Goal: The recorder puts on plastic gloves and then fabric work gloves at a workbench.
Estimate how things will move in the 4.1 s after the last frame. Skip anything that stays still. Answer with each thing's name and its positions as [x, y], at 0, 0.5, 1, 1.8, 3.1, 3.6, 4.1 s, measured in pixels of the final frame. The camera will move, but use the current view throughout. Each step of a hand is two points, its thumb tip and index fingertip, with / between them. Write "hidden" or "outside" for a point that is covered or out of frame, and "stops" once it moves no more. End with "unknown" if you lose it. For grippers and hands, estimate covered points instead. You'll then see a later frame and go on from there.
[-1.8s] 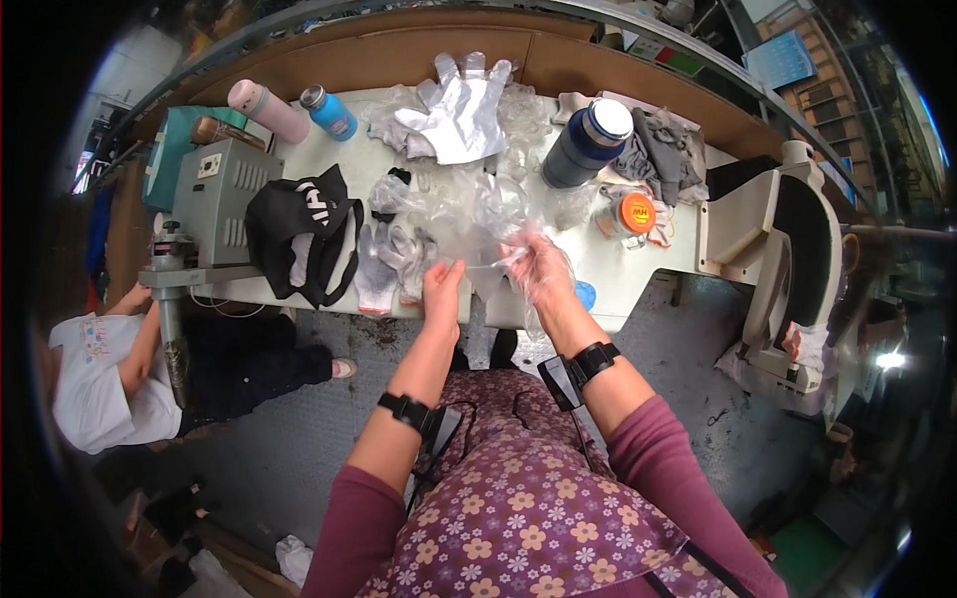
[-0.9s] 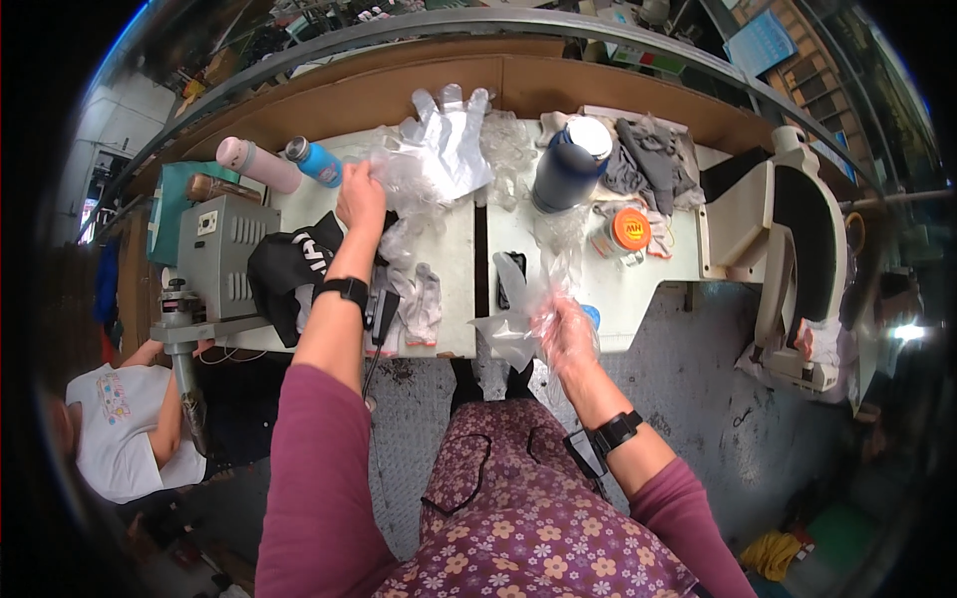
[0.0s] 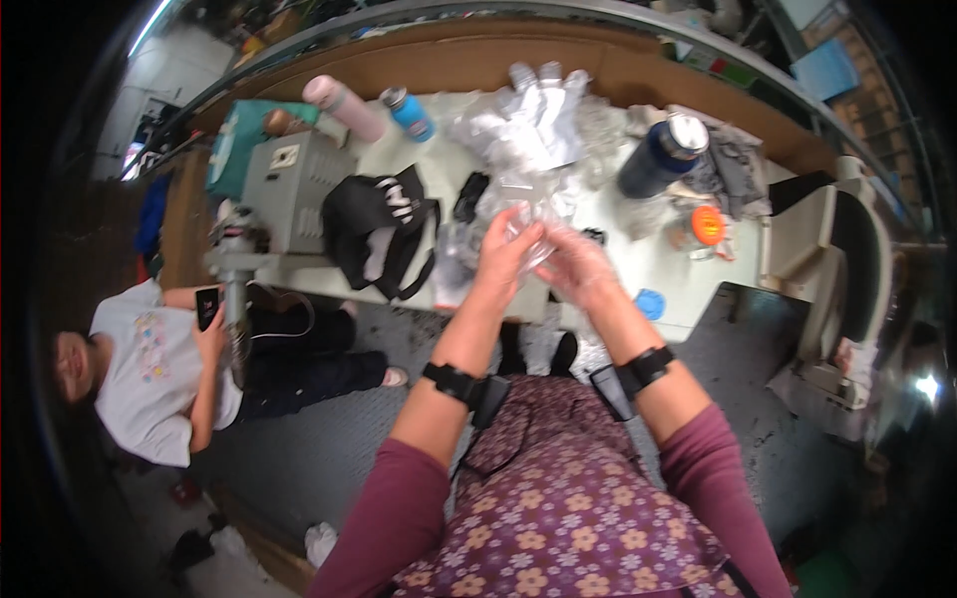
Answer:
clear plastic glove: [538, 247] [564, 274] [535, 287] [505, 323] [518, 194] [521, 283] [523, 236]
left hand: [528, 228]/[517, 208] [502, 249]/[512, 245] [486, 236]/[496, 239] [511, 292]/[518, 282] [505, 174]/[527, 140] [485, 288]/[495, 254] [506, 262]/[500, 256]
right hand: [558, 219]/[540, 219] [598, 217]/[538, 210] [549, 242]/[514, 235] [510, 286]/[495, 287] [611, 262]/[593, 239] [594, 253]/[586, 235] [553, 273]/[549, 264]

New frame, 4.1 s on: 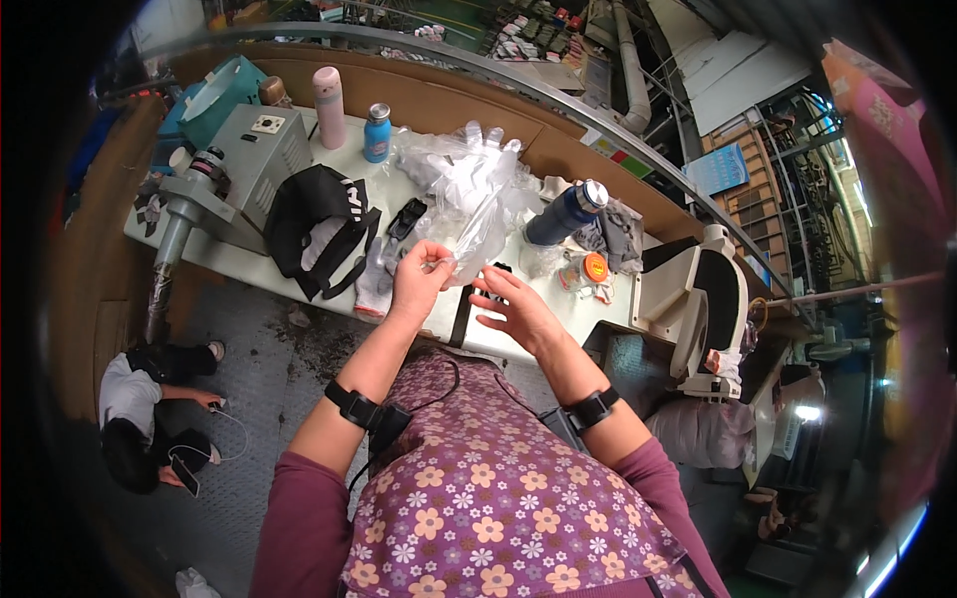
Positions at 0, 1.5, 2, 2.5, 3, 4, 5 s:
clear plastic glove: [470, 244] [492, 290] [490, 282] [501, 262] [504, 263] [513, 254] [498, 229]
left hand: [452, 262]/[446, 257] [468, 291]/[468, 292] [466, 281]/[461, 278] [504, 300]/[501, 295] [490, 302]/[487, 297] [521, 275]/[518, 268] [480, 273]/[478, 259]
right hand: [499, 267]/[484, 271] [483, 300]/[482, 299] [473, 293]/[471, 282] [516, 280]/[513, 266] [534, 259]/[504, 266] [528, 242]/[493, 241] [540, 189]/[502, 186]

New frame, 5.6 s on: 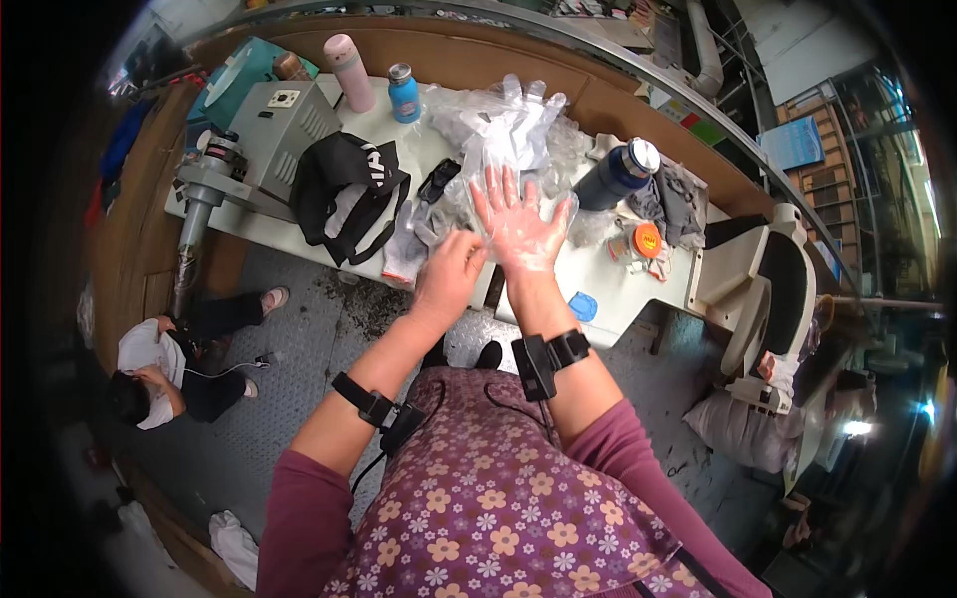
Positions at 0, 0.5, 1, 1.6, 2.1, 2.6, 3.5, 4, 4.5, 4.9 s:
clear plastic glove: [520, 227] [522, 238] [515, 238] [515, 242] [500, 237] [514, 246] [575, 324] [559, 334] [559, 332] [578, 336]
clear plastic bag: [481, 126] [481, 126] [481, 126] [481, 126] [481, 126] [481, 126] [489, 125] [463, 58] [506, 104] [506, 104]
left hand: [484, 258]/[475, 252] [505, 309]/[485, 307] [517, 263]/[505, 252] [508, 266]/[505, 259] [534, 287]/[540, 284] [511, 293]/[517, 298] [465, 137]/[479, 129] [446, 70]/[446, 58] [436, 144]/[430, 134] [419, 153]/[397, 136]
right hand: [571, 200]/[530, 179] [535, 198]/[527, 191] [488, 213]/[496, 199] [492, 214]/[492, 211] [488, 212]/[478, 196] [559, 214]/[520, 197] [558, 292]/[569, 287] [532, 308]/[538, 304] [535, 304]/[531, 300] [552, 309]/[546, 305]

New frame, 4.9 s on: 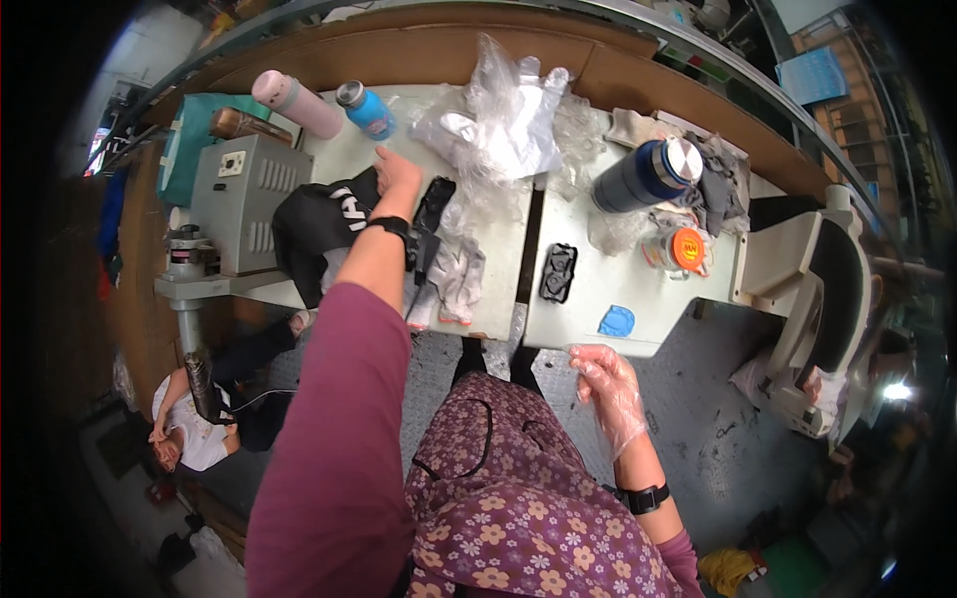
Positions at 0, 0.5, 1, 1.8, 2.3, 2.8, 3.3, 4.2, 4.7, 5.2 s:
clear plastic glove: [612, 389] [621, 393] [544, 316] [464, 351] [469, 386] [474, 408] [463, 450] [475, 412] [452, 443] [466, 435]
clear plastic glove: hidden [402, 127] [423, 243] [381, 308] [390, 335] [403, 369] [385, 396] [404, 408] [410, 376] [424, 414]
left hand: [408, 166]/[379, 151] [370, 143]/[363, 147] [397, 295]/[391, 295] [333, 355]/[372, 346] [367, 370]/[397, 354] [388, 386]/[397, 376] [413, 410]/[419, 402] [371, 434]/[375, 425] [392, 405]/[402, 390] [405, 390]/[405, 384]
right hand: [582, 362]/[574, 354] [586, 367]/[576, 360] [511, 269]/[471, 284] [417, 318]/[422, 301] [427, 348]/[428, 331] [426, 377]/[429, 364] [398, 431]/[417, 412] [425, 384]/[437, 388] [400, 429]/[416, 427] [413, 407]/[426, 412]

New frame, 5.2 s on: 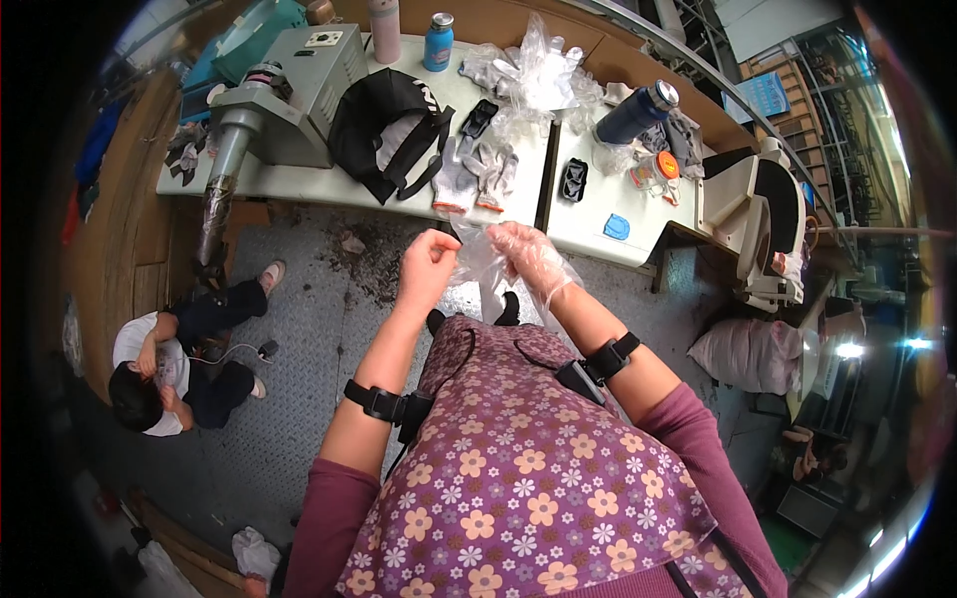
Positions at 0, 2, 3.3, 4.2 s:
clear plastic glove: [535, 260] [529, 239] [579, 200] [557, 192]
clear plastic glove: [480, 262] [472, 186] [522, 166] [494, 155]
left hand: [452, 251]/[453, 244] [476, 205]/[479, 186] [504, 158]/[525, 160] [473, 113]/[473, 110]
right hand: [488, 229]/[491, 247] [491, 248]/[496, 241] [548, 181]/[551, 183] [524, 194]/[528, 198]

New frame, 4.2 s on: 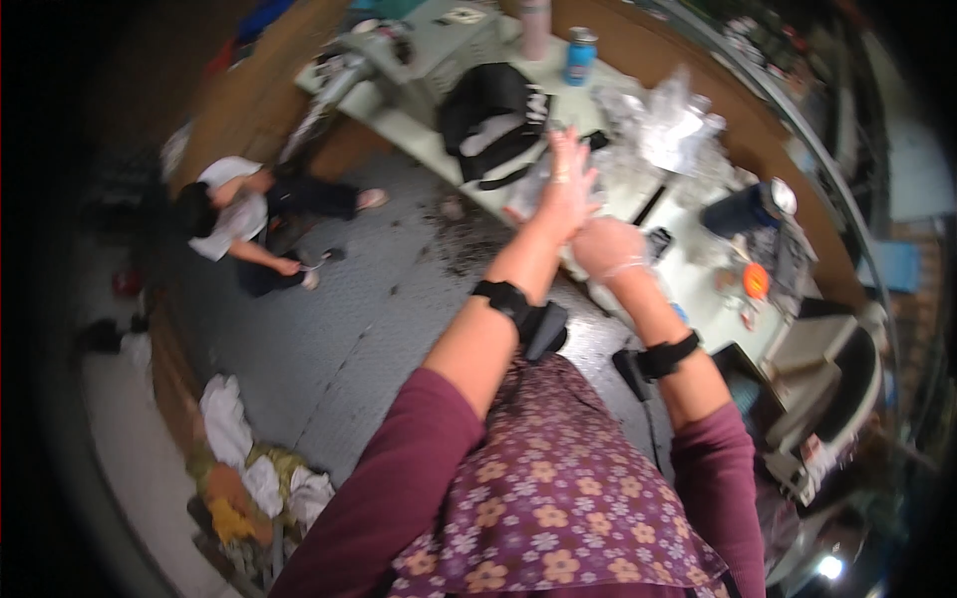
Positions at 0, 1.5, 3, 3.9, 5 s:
clear plastic glove: [610, 248] [566, 303] [670, 290] [685, 284] [656, 299]
clear plastic glove: [562, 182] [521, 229] [611, 139] [579, 229] [617, 282]
clear plastic glove: [631, 171] [631, 171] [671, 144] [673, 234] [682, 244]
left hand: [548, 131]/[569, 132] [484, 185]/[527, 170] [638, 139]/[641, 140] [630, 208]/[640, 214] [649, 274]/[654, 267]
right hand: [573, 233]/[582, 240] [525, 296]/[537, 298] [659, 253]/[650, 245] [667, 236]/[657, 239] [672, 242]/[649, 223]

